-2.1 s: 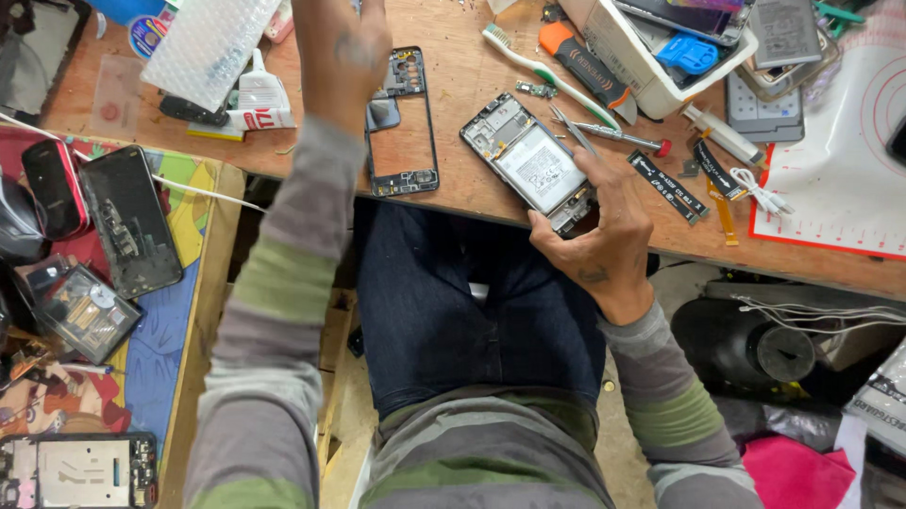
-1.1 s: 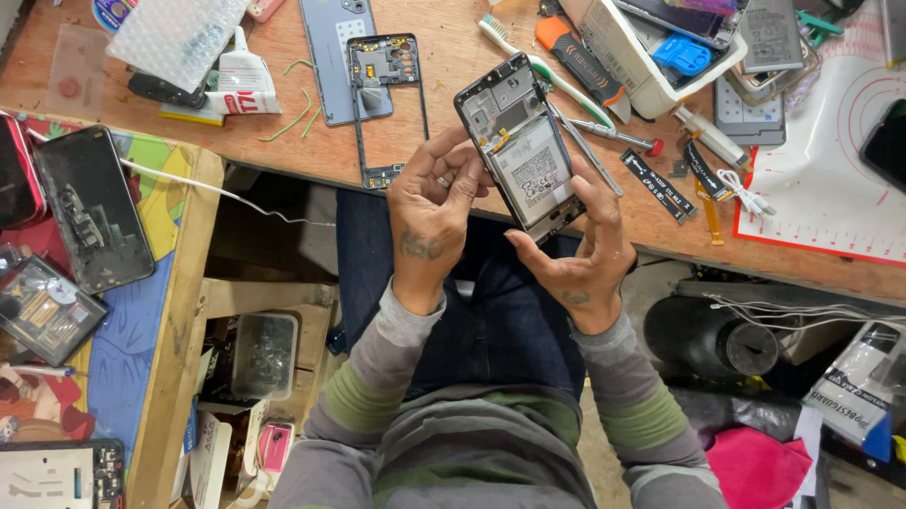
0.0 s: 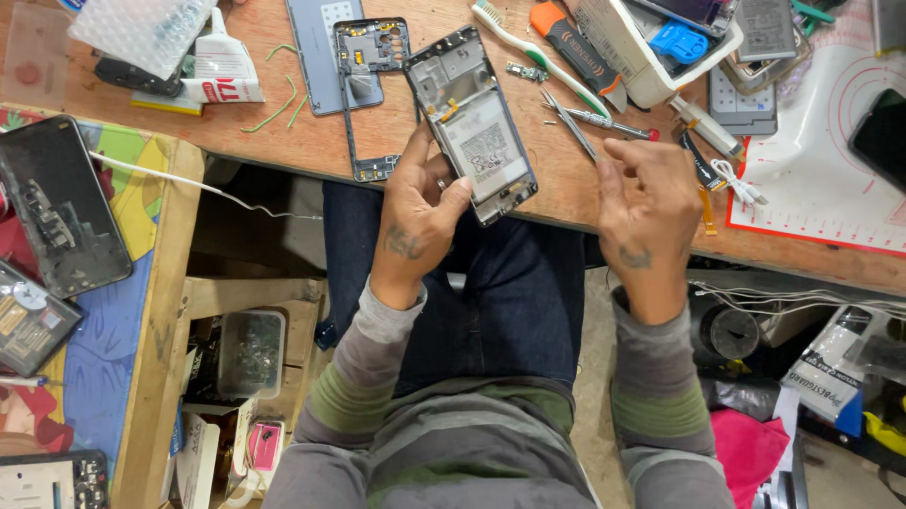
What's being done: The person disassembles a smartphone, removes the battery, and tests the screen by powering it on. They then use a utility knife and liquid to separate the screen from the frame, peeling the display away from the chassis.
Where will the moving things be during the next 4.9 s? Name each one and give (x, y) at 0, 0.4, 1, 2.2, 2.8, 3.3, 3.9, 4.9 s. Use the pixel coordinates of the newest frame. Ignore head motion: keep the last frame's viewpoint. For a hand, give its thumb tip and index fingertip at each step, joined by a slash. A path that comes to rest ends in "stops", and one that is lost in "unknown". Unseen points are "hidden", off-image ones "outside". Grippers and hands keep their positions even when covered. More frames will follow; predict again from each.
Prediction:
opened phone chassis with screen: (470, 126) (477, 119) (480, 120) (482, 126) (480, 129) (482, 137) stops
thin metal pry tool: (578, 136) (577, 127) (587, 206) (564, 201) (558, 238) (550, 248) (571, 212) (567, 218)
left hand: (471, 180)/(452, 106) (473, 175)/(462, 115) (473, 160)/(467, 105) (470, 156)/(470, 114) (468, 149)/(481, 126) (463, 148)/(482, 138) (465, 152)/(484, 145) (461, 150)/(481, 150)
right hand: (596, 164)/(608, 146) (594, 151)/(594, 128) (558, 195)/(568, 191) (546, 199)/(537, 194) (537, 213)/(545, 220) (540, 223)/(547, 236) (546, 198)/(549, 199) (548, 203)/(552, 211)

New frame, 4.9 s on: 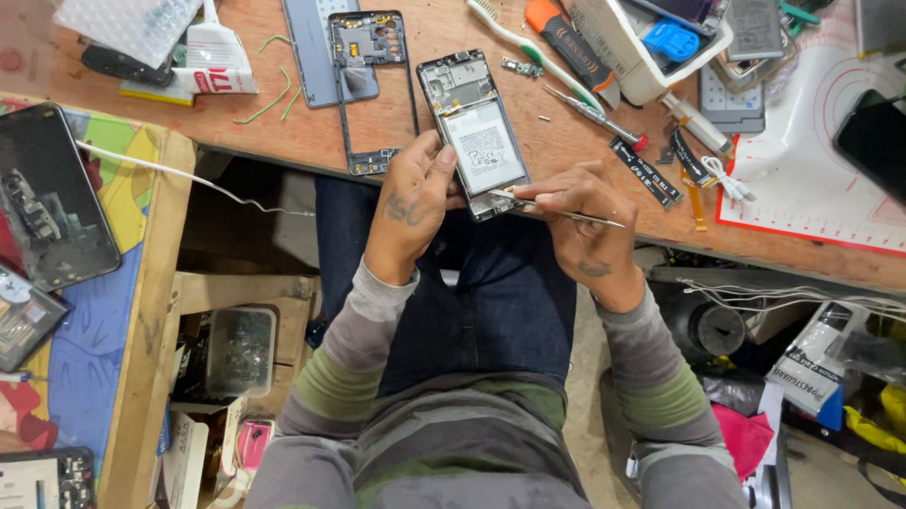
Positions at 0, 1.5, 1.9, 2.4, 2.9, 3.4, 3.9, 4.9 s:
opened phone chassis with screen: (474, 134) (478, 121) (479, 124) (482, 124) (472, 116) (474, 119) (476, 118) (454, 109)
white phone battery: (483, 147) (488, 132) (488, 133) (493, 132) (486, 127) (488, 130) (528, 102) (549, 129)
thin metal pry tool: (561, 212) (516, 250) (515, 247) (526, 226) (528, 228) (533, 221) (621, 152) (661, 145)
left hand: (454, 144)/(474, 144) (452, 137)/(462, 143) (454, 139)/(467, 145) (459, 136)/(472, 138) (465, 146)/(469, 137) (478, 153)/(470, 137) (482, 157)/(475, 142) (447, 154)/(442, 137)
right hand: (542, 197)/(546, 204) (498, 223)/(498, 223) (485, 210)/(505, 225) (492, 197)/(516, 208) (490, 202)/(509, 206) (490, 191)/(510, 188) (548, 162)/(546, 160) (636, 143)/(654, 136)

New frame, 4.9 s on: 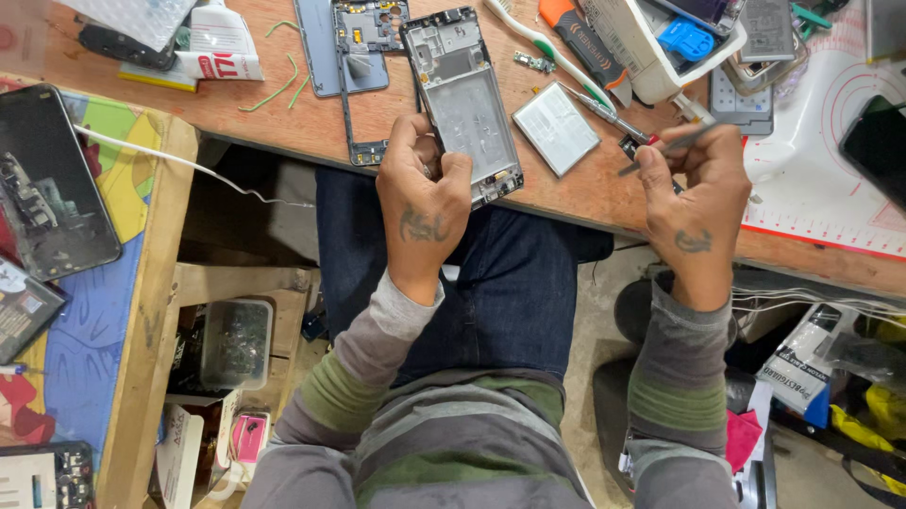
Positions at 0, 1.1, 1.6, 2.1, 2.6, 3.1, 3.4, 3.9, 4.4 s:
opened phone chassis with screen: (462, 107) (444, 117) (477, 113) (474, 83) (460, 148) (482, 133) (546, 127) (497, 64) (499, 4)
white phone battery: (556, 129) (577, 95) (565, 52) (199, 219) outside outside outside outside hidden
thin metal pry tool: (668, 147) hidden hidden (639, 106) stops
left hand: (453, 154)/(448, 136) (441, 148)/(433, 122) (463, 137)/(444, 102) (490, 166)/(477, 142) (493, 191)/(477, 167) (506, 178)/(493, 153) (539, 168)/(533, 145) (484, 122)/(476, 91) (487, 101)/(458, 41)
right hand: (644, 146)/(663, 139) (607, 101)/(606, 96) (585, 83)/(616, 46) (269, 256)/(269, 215) outside outside outside (536, 135)/(537, 121) (543, 76)/(562, 35)

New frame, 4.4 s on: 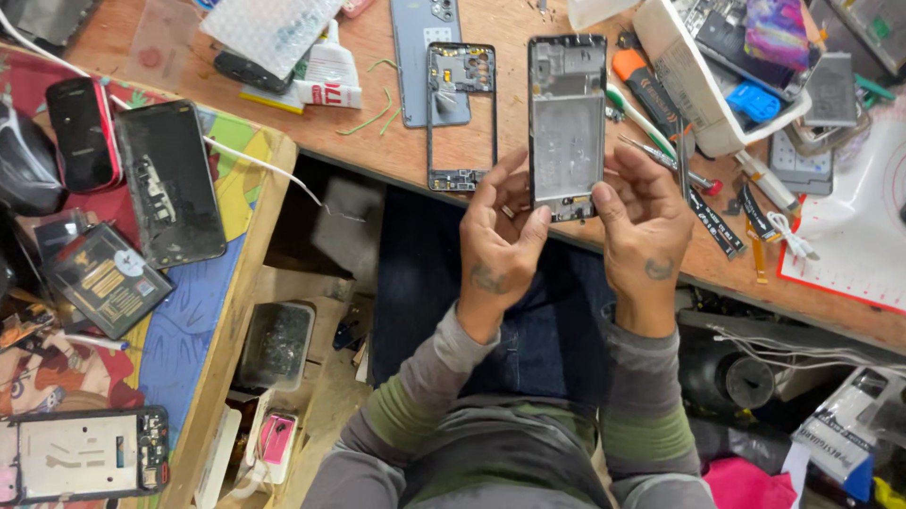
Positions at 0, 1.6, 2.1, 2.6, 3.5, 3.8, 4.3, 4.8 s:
opened phone chassis with screen: (566, 127) (580, 141) (535, 126) stops
gold-edged working smartphone: hidden hidden hidden (616, 29) (615, 137) (603, 137) stops
right hand: (599, 188)/(620, 154) (550, 236)/(607, 154) (597, 210)/(642, 153) (744, 212)/(711, 149) (603, 228)/(638, 145) (597, 218)/(632, 139) (582, 226)/(635, 138) (581, 228)/(640, 141)

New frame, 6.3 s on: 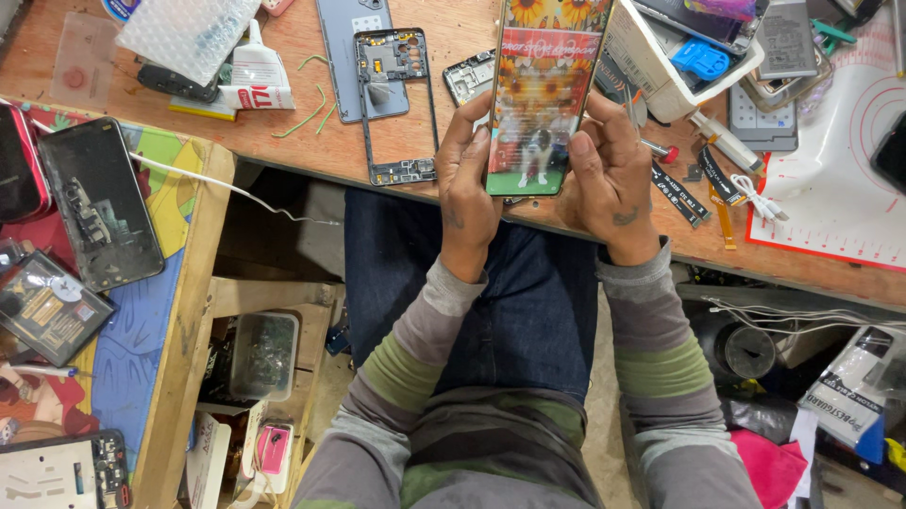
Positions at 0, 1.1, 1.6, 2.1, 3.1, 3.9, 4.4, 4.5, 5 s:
right hand: (577, 133)/(579, 88) (545, 161)/(574, 80) (528, 202)/(579, 76) (527, 198)/(580, 75) (544, 186)/(581, 78) (560, 153)/(598, 70) (567, 135)/(594, 71) (576, 135)/(597, 67) (569, 135)/(601, 70)

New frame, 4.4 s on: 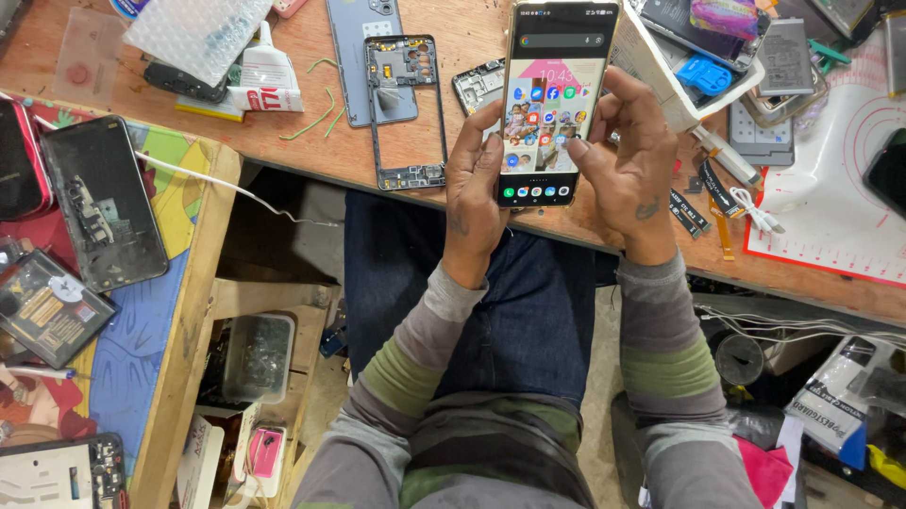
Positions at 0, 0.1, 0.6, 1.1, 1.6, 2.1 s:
left hand: (493, 138)/(510, 101) (495, 137)/(511, 100) (503, 141)/(514, 99) (538, 154)/(544, 111) (537, 157)/(546, 125) (534, 153)/(544, 126)
right hand: (573, 142)/(601, 79) (581, 142)/(604, 75) (575, 142)/(608, 78) (588, 111)/(590, 48) (571, 120)/(562, 38) (576, 112)/(564, 57)

